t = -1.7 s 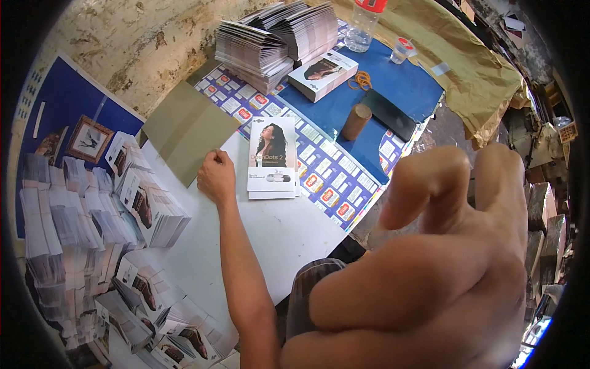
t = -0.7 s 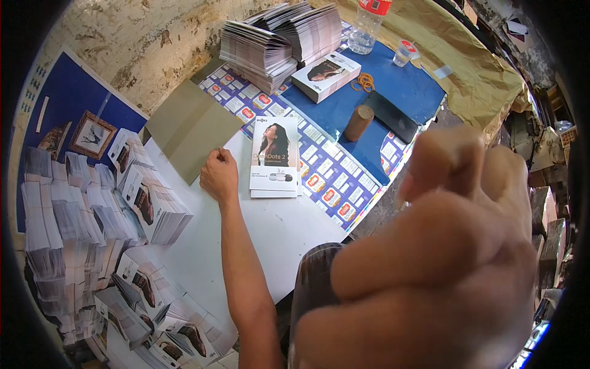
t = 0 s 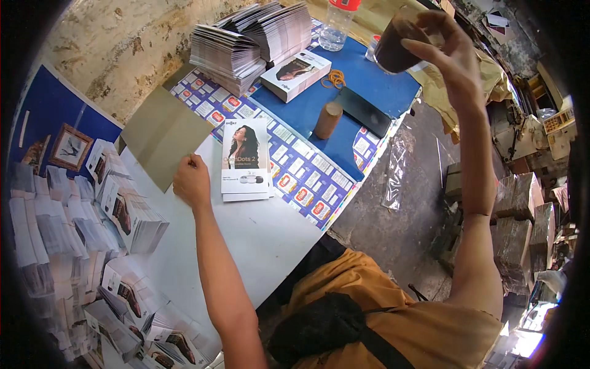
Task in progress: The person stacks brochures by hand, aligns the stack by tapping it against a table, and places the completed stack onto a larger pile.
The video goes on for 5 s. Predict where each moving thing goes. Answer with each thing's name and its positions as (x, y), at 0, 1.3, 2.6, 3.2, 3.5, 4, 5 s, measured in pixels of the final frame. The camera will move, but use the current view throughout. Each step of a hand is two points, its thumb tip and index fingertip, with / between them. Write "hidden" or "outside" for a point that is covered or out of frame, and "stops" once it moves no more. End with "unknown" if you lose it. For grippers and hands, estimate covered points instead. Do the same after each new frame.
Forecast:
glass cup of dark coffee: (399, 44) (383, 72) stops
stack of white portrait brochures: (245, 159) (245, 159) (249, 152) (227, 163) (216, 185) (226, 163) (230, 151)
left hand: (193, 153)/(194, 161) (189, 153)/(194, 161) (250, 149)/(225, 154) (227, 177)/(214, 167) (219, 200)/(205, 193) (220, 185)/(214, 180) (234, 148)/(224, 145)
right hand: (409, 38)/(414, 12) (395, 62)/(412, 62) (288, 191)/(274, 161) (286, 187)/(280, 152) (289, 186)/(280, 153) (288, 188)/(279, 159) (298, 173)/(290, 155)

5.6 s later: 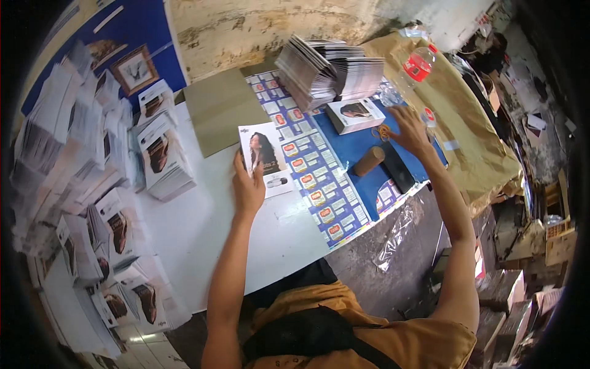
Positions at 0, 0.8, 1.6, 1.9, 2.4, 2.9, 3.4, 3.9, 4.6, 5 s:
stack of white portrait brochures: (265, 161) (265, 163) (274, 174) (271, 174) (275, 175) (277, 175) (279, 171) (291, 200) (279, 231) (289, 239)
small stack of white portrait brochures: (355, 114) (353, 108) (304, 62) (307, 53) (308, 56) (319, 35) (282, 161) hidden hidden hidden
left hand: (259, 163)/(240, 145) (260, 162)/(246, 153) (265, 160)/(258, 157) (262, 161)/(256, 155) (266, 162)/(259, 157) (267, 157)/(261, 160) (270, 152)/(263, 155) (295, 228)/(249, 170) (288, 270)/(254, 226) (291, 256)/(251, 208)
right hand: (390, 126)/(392, 103) (371, 113)/(366, 104) (290, 81)/(304, 57) (297, 67)/(318, 52) (319, 61)/(320, 60) (335, 63)/(336, 56) (285, 200)/(282, 180) (313, 221)/(307, 175) (304, 257)/(301, 184) (305, 246)/(299, 200)

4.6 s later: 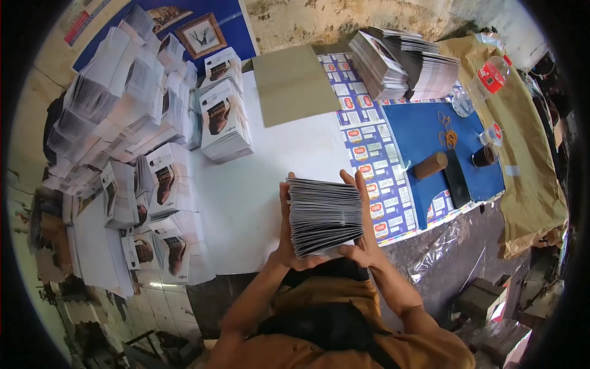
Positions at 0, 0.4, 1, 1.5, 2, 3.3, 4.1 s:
stack of white portrait brochures: (324, 215) (332, 225) (344, 203) (356, 189) (350, 175) (336, 177) (334, 185)
left hand: (323, 255)/(301, 204) (330, 243)/(301, 186) (338, 219)/(340, 180) (342, 205)/(336, 177) (344, 222)/(310, 167) (319, 202)/(318, 166) (334, 241)/(296, 202)
right hand: (342, 247)/(357, 172) (346, 236)/(351, 188) (422, 207)/(437, 164) (366, 207)/(393, 164) (357, 202)/(361, 189) (338, 200)/(343, 182) (335, 204)/(340, 182)

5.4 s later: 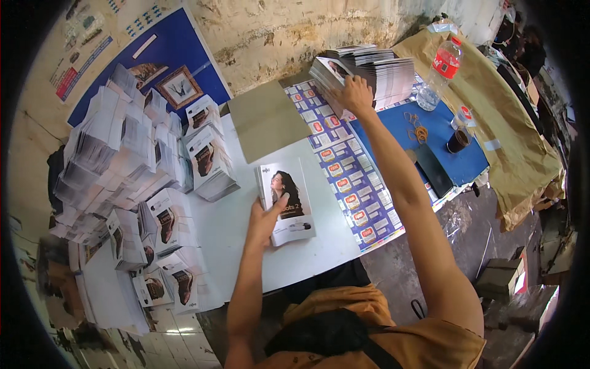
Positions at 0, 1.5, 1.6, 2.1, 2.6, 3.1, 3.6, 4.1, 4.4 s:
stack of white portrait brochures: (286, 201) (306, 198) (310, 194) (300, 213) (307, 209) (316, 208) (320, 196) (313, 198) (313, 199)
left hand: (286, 195)/(280, 189) (300, 200)/(288, 182) (302, 217)/(287, 186) (291, 261)/(267, 205) (289, 251)/(279, 189) (290, 244)/(283, 179) (306, 240)/(256, 209) (316, 251)/(272, 221) (313, 253)/(275, 230)
right hand: (332, 88)/(347, 79) (326, 207)/(337, 164) (325, 221)/(327, 176) (321, 247)/(323, 191) (319, 235)/(322, 201) (321, 234)/(330, 208) (318, 227)/(337, 196) stops

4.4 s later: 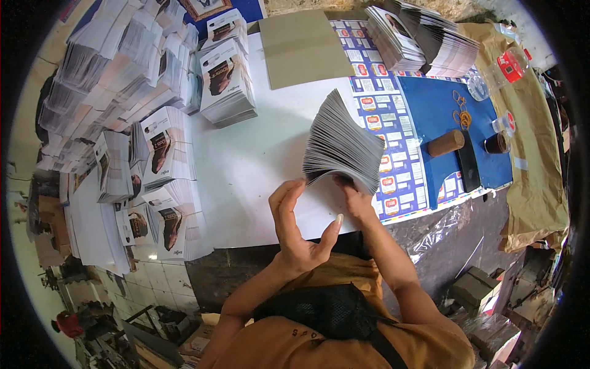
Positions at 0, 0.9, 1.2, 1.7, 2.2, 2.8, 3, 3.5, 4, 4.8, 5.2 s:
stack of white portrait brochures: (342, 149) (341, 151) (340, 151) (340, 152) (338, 153) (338, 156) (338, 156) (338, 157) (337, 159) stops
left hand: (335, 216)/(299, 179) (339, 218)/(298, 173) (338, 214)/(300, 182) (336, 216)/(296, 179) (338, 217)/(294, 174) (336, 219)/(289, 176) (337, 221)/(294, 176) (334, 219)/(292, 178) (335, 222)/(296, 185) stops
right hand: (333, 183)/(360, 152) (334, 181)/(349, 153) (335, 182)/(347, 154) (335, 181)/(350, 150) (336, 177)/(350, 146) (336, 177)/(349, 146) (339, 176)/(353, 143) (337, 181)/(345, 157) (334, 175)/(347, 146) stops

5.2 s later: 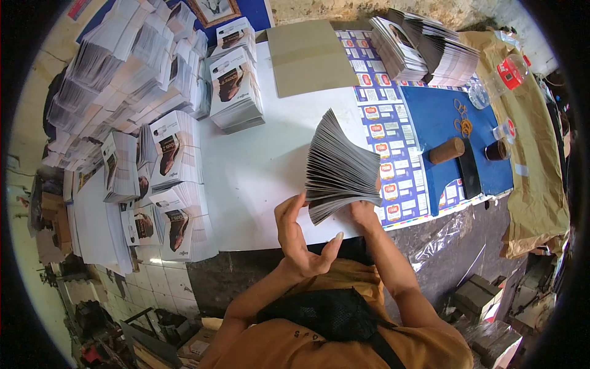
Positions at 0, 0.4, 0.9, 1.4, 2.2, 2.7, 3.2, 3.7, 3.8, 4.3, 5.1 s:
left hand: (337, 230)/(299, 189) (337, 228)/(294, 182) (338, 227)/(296, 179) (337, 227)/(301, 188) (334, 224)/(295, 174) (333, 222)/(296, 176) (331, 221)/(298, 179) (334, 220)/(295, 170) (331, 218)/(295, 174) (337, 223)/(295, 167) (340, 220)/(296, 167)

